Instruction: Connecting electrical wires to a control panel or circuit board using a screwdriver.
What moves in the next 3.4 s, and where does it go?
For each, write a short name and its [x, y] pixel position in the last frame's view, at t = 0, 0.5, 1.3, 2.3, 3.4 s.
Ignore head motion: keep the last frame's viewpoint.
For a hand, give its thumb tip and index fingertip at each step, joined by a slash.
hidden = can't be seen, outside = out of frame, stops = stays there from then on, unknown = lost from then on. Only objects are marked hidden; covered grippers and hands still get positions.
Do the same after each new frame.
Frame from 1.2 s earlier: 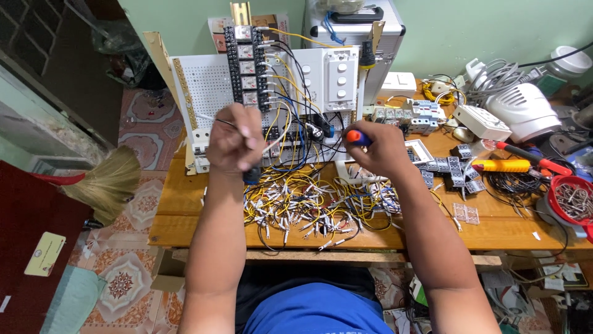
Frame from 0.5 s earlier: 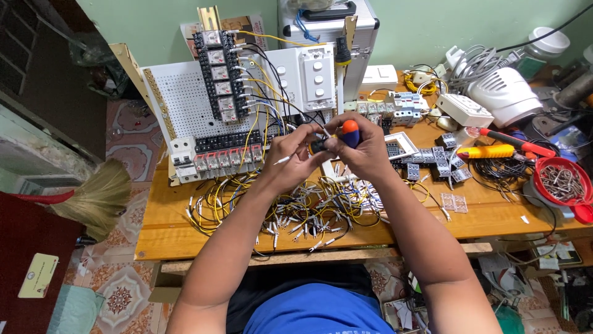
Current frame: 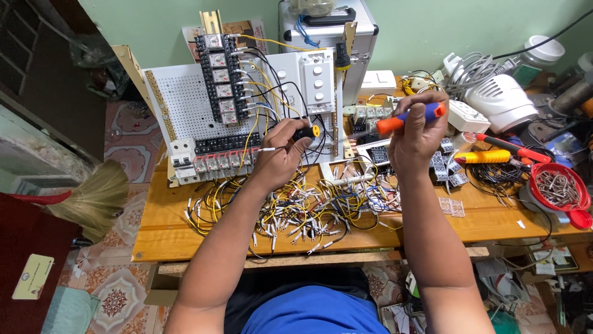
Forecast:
orange and blue screwdriver: [397, 122] [382, 120] [373, 118] [375, 122] [372, 328]
right hand: [425, 103]/[421, 101] [403, 105]/[413, 103] [383, 115]/[392, 105] [389, 110]/[395, 100] outside

